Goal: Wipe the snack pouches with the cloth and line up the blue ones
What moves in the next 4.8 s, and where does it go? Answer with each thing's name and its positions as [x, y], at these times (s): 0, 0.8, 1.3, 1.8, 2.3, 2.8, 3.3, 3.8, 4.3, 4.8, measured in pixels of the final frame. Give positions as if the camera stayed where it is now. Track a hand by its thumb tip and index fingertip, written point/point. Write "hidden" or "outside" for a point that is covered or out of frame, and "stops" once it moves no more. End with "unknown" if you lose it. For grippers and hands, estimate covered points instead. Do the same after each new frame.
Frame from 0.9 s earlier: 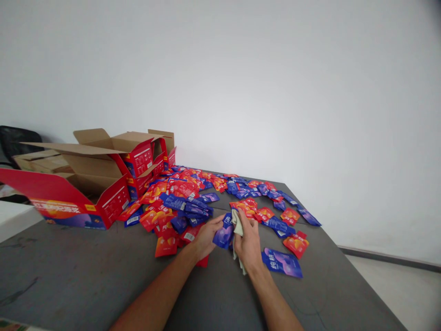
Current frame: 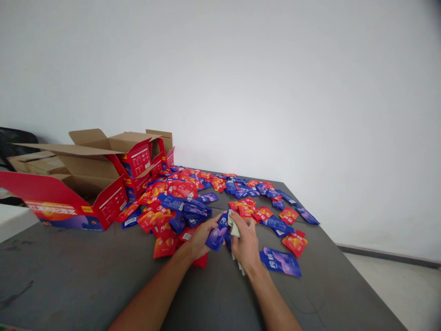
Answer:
pale green cloth: [234, 232] [237, 236] [231, 232] [217, 246] [220, 243] [233, 242] [223, 239] [231, 232] [215, 244] [233, 244]
blue snack pouch: [218, 234] [217, 225] [216, 232] [217, 221] [213, 224] [217, 221] [219, 221] [220, 228] [217, 218] [206, 221]
left hand: [220, 228]/[229, 213] [220, 226]/[220, 206] [218, 214]/[225, 211] [215, 211]/[224, 211] [213, 216]/[216, 210] [218, 217]/[213, 209] [217, 214]/[222, 211] [220, 218]/[226, 212] [217, 210]/[223, 215] [204, 216]/[211, 210]
right hand: [239, 234]/[230, 214] [240, 227]/[239, 213] [233, 235]/[226, 217] [223, 253]/[205, 237] [224, 247]/[209, 233] [234, 225]/[235, 215] [224, 234]/[218, 221] [235, 237]/[225, 218] [221, 250]/[204, 233] [236, 235]/[229, 220]

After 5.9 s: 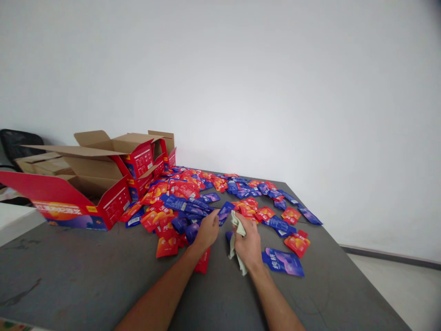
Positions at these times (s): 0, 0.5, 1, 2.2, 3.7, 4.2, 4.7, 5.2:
pale green cloth: [236, 239] [235, 229] [224, 237] [232, 233] [239, 253] [236, 242] [237, 229] [223, 244]
blue snack pouch: [224, 213] [225, 231] [221, 215] [220, 235] [197, 227] [197, 227] [197, 227] hidden
blue snack pouch: [230, 237] [230, 237] [230, 237] [230, 237] [232, 238] [224, 223] [227, 236] [220, 217]
left hand: [222, 219]/[224, 211] [226, 237]/[233, 215] [221, 224]/[219, 203] [224, 216]/[229, 218] [234, 246]/[239, 232] [223, 230]/[228, 222] [226, 246]/[235, 222] [218, 225]/[223, 210]
right hand: [239, 228]/[235, 214] [240, 233]/[231, 215] [231, 246]/[216, 227] [235, 235]/[226, 218] [243, 232]/[239, 224] [238, 227]/[236, 216] [241, 234]/[233, 214] [230, 250]/[211, 233]

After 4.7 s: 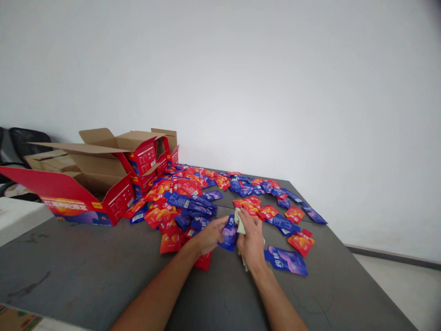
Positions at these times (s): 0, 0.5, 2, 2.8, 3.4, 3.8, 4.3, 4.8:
pale green cloth: [240, 227] [226, 241] [223, 239] [252, 264] [246, 261] [244, 245] [242, 246] [233, 244]
blue snack pouch: [229, 234] [223, 215] [223, 217] [208, 224] [205, 222] [205, 222] hidden hidden
blue snack pouch: [287, 261] [287, 261] [287, 261] [289, 264] [265, 242] [234, 237] [232, 231] [224, 232]
left hand: [229, 243]/[238, 220] [221, 223]/[226, 208] [220, 214]/[226, 211] [231, 236]/[235, 225] [228, 234]/[232, 227] [228, 231]/[230, 229] [228, 239]/[236, 221] [231, 222]/[234, 214]
right hand: [244, 232]/[236, 212] [233, 248]/[214, 231] [231, 247]/[214, 226] [252, 242]/[252, 235] [246, 240]/[241, 233] [246, 224]/[243, 219] [243, 223]/[241, 221] [232, 230]/[227, 219]

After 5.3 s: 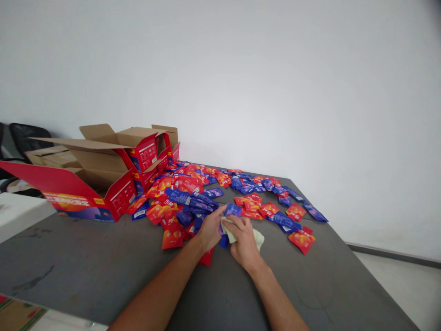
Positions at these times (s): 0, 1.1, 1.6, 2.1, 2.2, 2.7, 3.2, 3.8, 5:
pale green cloth: [232, 235] [237, 228] [231, 240] [249, 252] [250, 253] [252, 250] [252, 249] [268, 249] [263, 249]
heap of blue and red pouches: [188, 216] [188, 216] [188, 216] [188, 216] [192, 218] [184, 212] [177, 210] [184, 217] [184, 217]
red snack pouch: hidden hidden hidden hidden hidden hidden hidden [254, 209] [231, 222]
left hand: [229, 208]/[235, 210] [226, 209]/[231, 214] [227, 211]/[228, 205] [235, 236]/[240, 224] [235, 235]/[240, 226] [218, 224]/[224, 217] [213, 220]/[219, 214] [257, 220]/[259, 205] [251, 231]/[251, 227]
right hand: [240, 241]/[222, 220] [242, 231]/[231, 214] [237, 246]/[218, 227] [249, 239]/[236, 226] [247, 238]/[234, 227] [244, 241]/[230, 228] [245, 239]/[232, 225] [269, 231]/[263, 216] [263, 229]/[257, 217]

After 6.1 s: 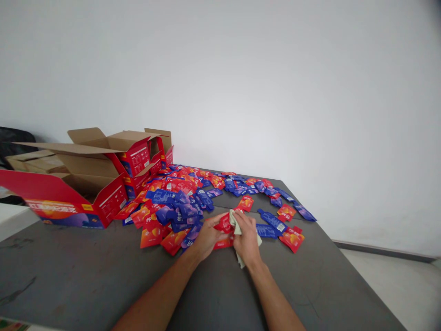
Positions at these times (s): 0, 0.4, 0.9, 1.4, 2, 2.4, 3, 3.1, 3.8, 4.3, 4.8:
pale green cloth: [238, 235] [232, 235] [237, 247] [230, 247] [229, 238] [230, 243] [243, 256] [244, 257] [230, 242] [229, 239] [236, 239]
red snack pouch: [224, 223] [221, 227] [219, 224] [216, 223] [215, 225] [211, 216] [193, 227] stops
red snack pouch: [224, 242] [224, 242] [224, 242] [224, 242] [224, 242] [224, 242] [226, 225] [224, 223] [226, 215] [227, 215] [218, 215]
left hand: [228, 232]/[231, 215] [220, 230]/[227, 216] [216, 215]/[211, 212] [219, 214]/[224, 211] [217, 210]/[228, 211] [213, 211]/[219, 204] [228, 231]/[233, 224] [232, 236]/[238, 229] [225, 227]/[228, 211] [220, 229]/[227, 210] [217, 217]/[214, 204]
right hand: [241, 234]/[232, 213] [236, 238]/[224, 218] [233, 231]/[229, 218] [225, 229]/[223, 218] [234, 238]/[221, 217] [233, 242]/[219, 222] [243, 234]/[236, 221] [243, 232]/[237, 220] [232, 239]/[219, 221] [233, 240]/[219, 220] [235, 231]/[228, 216]

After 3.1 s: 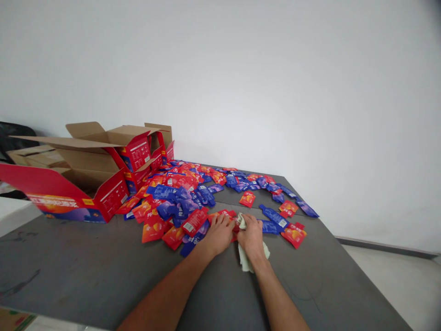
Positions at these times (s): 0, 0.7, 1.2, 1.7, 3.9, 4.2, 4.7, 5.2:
pale green cloth: [245, 252] [231, 237] [231, 235] [238, 234] [243, 247] [229, 236] [244, 231] [231, 232]
red snack pouch: [226, 219] [228, 211] [229, 211] [220, 210] [195, 212] stops
red snack pouch: [234, 235] [234, 235] [234, 235] [234, 235] [227, 224] [226, 211] [229, 227] [226, 210]
left hand: [234, 232]/[239, 225] [226, 223]/[230, 207] [221, 225]/[229, 206] [219, 212]/[216, 200] [224, 222]/[227, 215] [218, 210]/[222, 207] [230, 223]/[234, 212] [222, 216]/[224, 205]
right hand: [245, 228]/[238, 216] [234, 234]/[221, 217] [235, 236]/[221, 216] [237, 227]/[230, 212] [243, 231]/[231, 215] [230, 235]/[218, 220] [246, 222]/[239, 207] [233, 229]/[224, 214]

